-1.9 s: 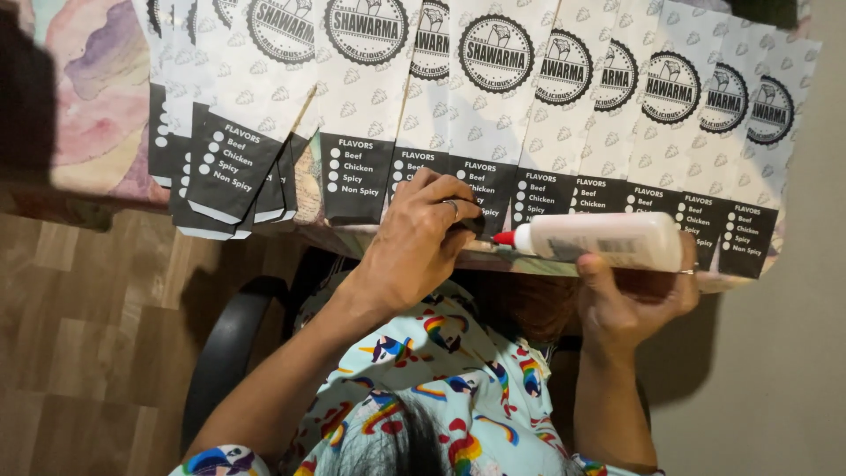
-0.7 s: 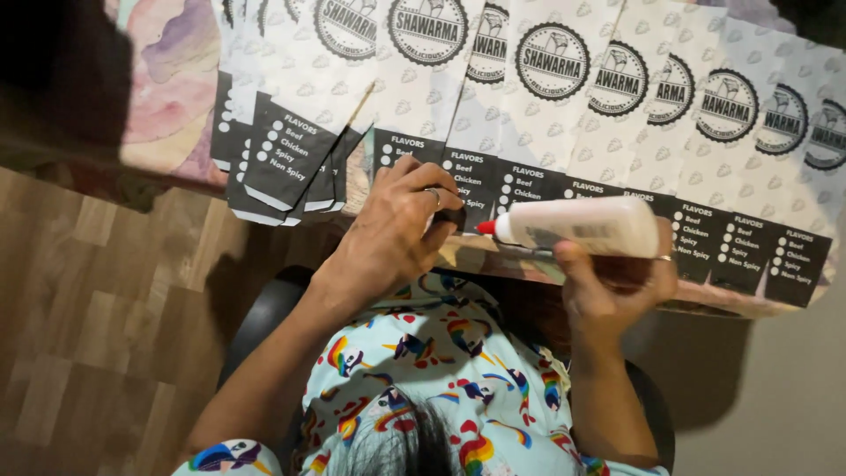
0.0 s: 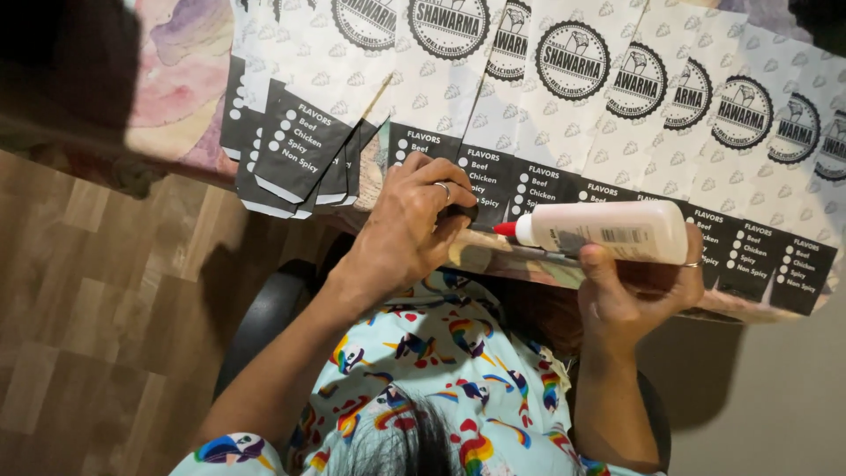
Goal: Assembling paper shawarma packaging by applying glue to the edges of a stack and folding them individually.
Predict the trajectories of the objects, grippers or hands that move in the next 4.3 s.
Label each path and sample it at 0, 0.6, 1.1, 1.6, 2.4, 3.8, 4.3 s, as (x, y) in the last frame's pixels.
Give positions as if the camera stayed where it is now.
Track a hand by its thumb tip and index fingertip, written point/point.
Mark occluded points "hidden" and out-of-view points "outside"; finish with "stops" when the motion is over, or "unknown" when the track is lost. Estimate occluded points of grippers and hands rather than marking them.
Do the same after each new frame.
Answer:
white glue bottle with red nozzle: (599, 231) (584, 233) (527, 200) (484, 197) (483, 198) outside outside
left hand: (463, 220)/(469, 213) (448, 205)/(468, 212) (409, 219)/(412, 199) (406, 226)/(409, 199) (386, 197)/(413, 183) (563, 190)/(521, 210) (701, 284)/(669, 282)
right hand: (577, 242)/(638, 228) (568, 245)/(630, 229) (516, 219)/(572, 195) (465, 212)/(523, 181) (470, 215)/(505, 197) outside outside

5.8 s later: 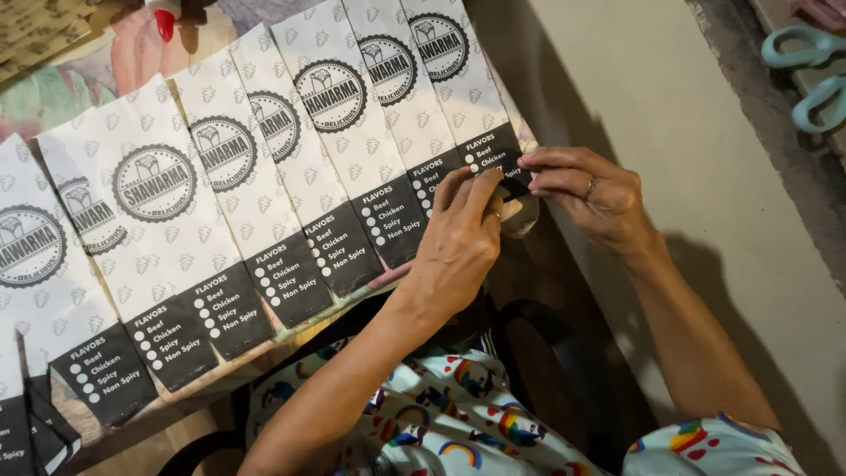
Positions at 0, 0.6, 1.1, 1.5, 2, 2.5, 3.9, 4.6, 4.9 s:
left hand: (519, 207)/(496, 202) (506, 206)/(495, 216) (496, 208)/(487, 207) (513, 201)/(491, 200) (503, 207)/(494, 199) (456, 234)/(448, 219) (442, 240)/(440, 235) (449, 247)/(444, 242) (449, 238)/(440, 254)
right hand: (522, 186)/(524, 183) (523, 183)/(531, 184) (506, 181)/(520, 157) (518, 173)/(531, 158) (510, 181)/(525, 156) (485, 216)/(487, 200) (466, 222)/(461, 215) (472, 228)/(473, 221) (474, 218)/(478, 210)

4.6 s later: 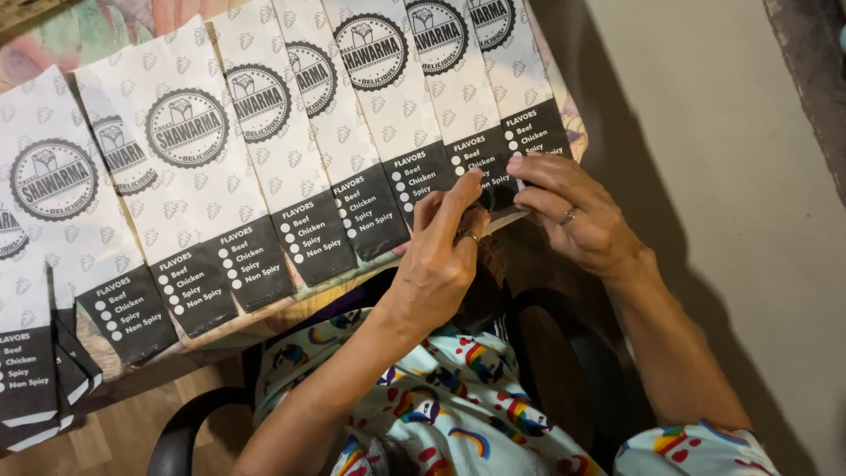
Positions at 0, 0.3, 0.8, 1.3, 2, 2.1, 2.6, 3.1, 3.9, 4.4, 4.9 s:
left hand: (481, 220)/(476, 215) (483, 211)/(471, 227) (476, 207)/(465, 213) (466, 211)/(462, 201) (475, 216)/(470, 219) (480, 221)/(471, 224) (423, 230)/(407, 219) (427, 238)/(414, 234) (419, 227)/(410, 240) (422, 227)/(405, 224) (430, 225)/(416, 220)
right hand: (508, 202)/(510, 194) (511, 192)/(515, 185) (507, 187)/(519, 184) (499, 178)/(496, 170) (499, 177)/(493, 173) (505, 173)/(493, 173) (446, 219)/(438, 207) (449, 230)/(445, 223) (447, 214)/(449, 216) (426, 204)/(443, 194) (435, 200)/(442, 197)

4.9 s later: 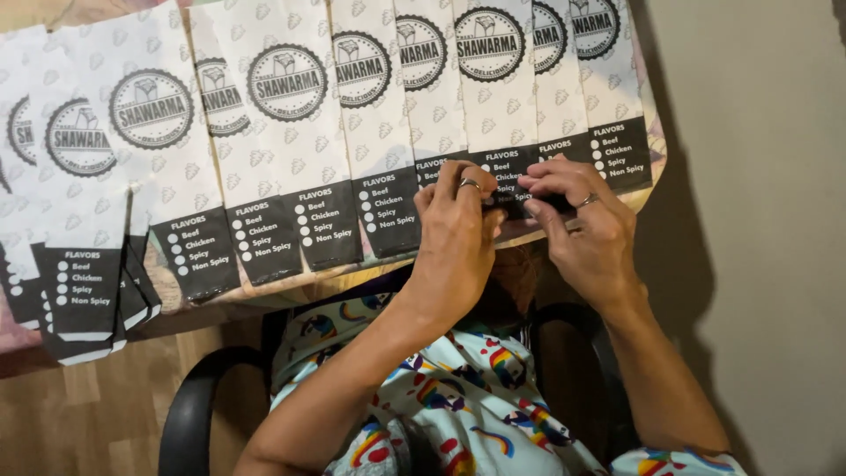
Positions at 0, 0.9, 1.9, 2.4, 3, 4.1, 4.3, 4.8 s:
left hand: (498, 218)/(490, 210) (444, 240)/(437, 226) (441, 231)/(432, 243) (432, 232)/(422, 223) (435, 233)/(430, 232) (377, 259)/(370, 244) (373, 258)/(375, 253) (372, 247)/(368, 255)
right hand: (522, 193)/(531, 190) (465, 237)/(464, 225) (469, 222)/(478, 230) (463, 211)/(472, 202) (455, 211)/(462, 204) (400, 254)/(398, 245) (402, 255)/(402, 255) (402, 242)/(409, 241)

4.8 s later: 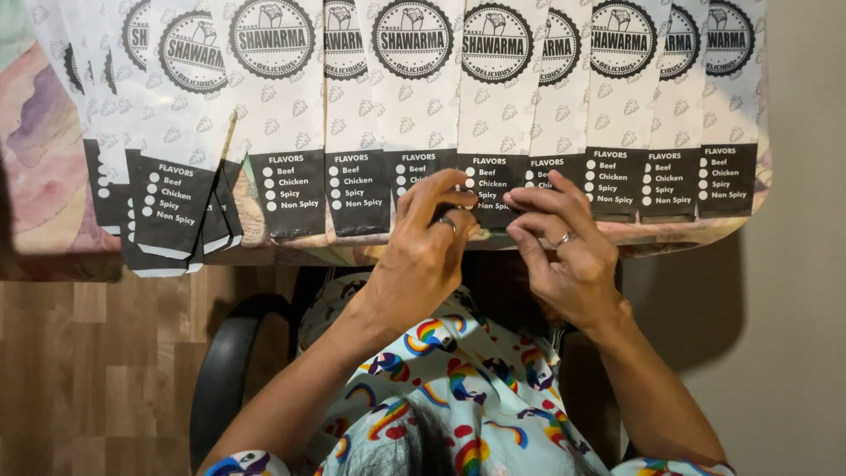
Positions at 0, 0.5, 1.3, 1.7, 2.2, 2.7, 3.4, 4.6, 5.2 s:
black and white shawarma paper bag: (415, 102) (415, 102) (415, 102) (415, 102) (426, 107) (427, 108) (431, 109) (424, 107) (424, 107)
left hand: (472, 221)/(464, 227) (466, 219)/(456, 220) (469, 217)/(467, 215) (404, 236)/(396, 204) (413, 238)/(407, 217) (407, 239)/(406, 235) (413, 221)/(400, 215) (359, 234)/(359, 217) (342, 241)/(333, 225)
right hand: (509, 221)/(514, 221) (490, 214)/(506, 194) (499, 211)/(501, 198) (455, 226)/(448, 209) (425, 237)/(426, 224) (439, 234)/(437, 234) (431, 216)/(443, 218) (450, 205)/(438, 192) (361, 243)/(357, 231)

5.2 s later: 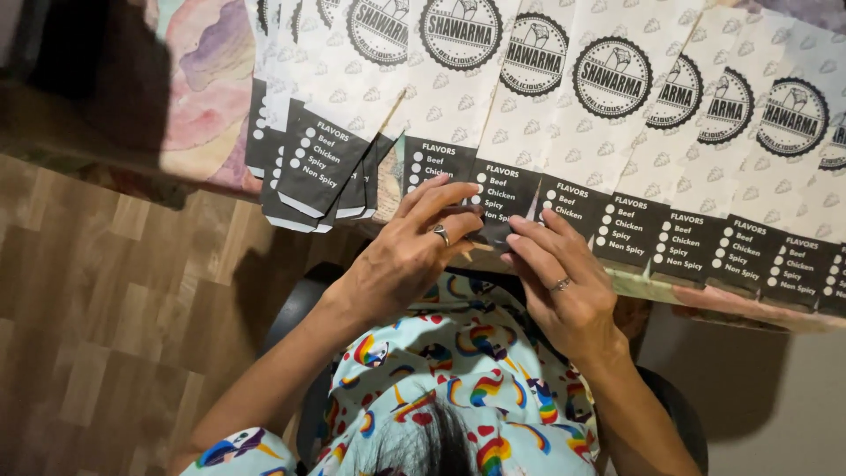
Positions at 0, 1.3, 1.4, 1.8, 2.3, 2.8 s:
black and white shawarma paper bag: (518, 119) (513, 122) (514, 121) (509, 123) (501, 122) (501, 122)
left hand: (479, 243)/(479, 226) (467, 223)/(469, 215) (462, 219)/(466, 214) (467, 225)/(469, 224) (405, 226)/(420, 222) (385, 221)/(401, 206)
right hand: (499, 250)/(504, 239) (496, 232)/(505, 227) (504, 233)/(508, 229) (500, 234)/(505, 225) (432, 234)/(429, 191) (434, 234)/(434, 216)

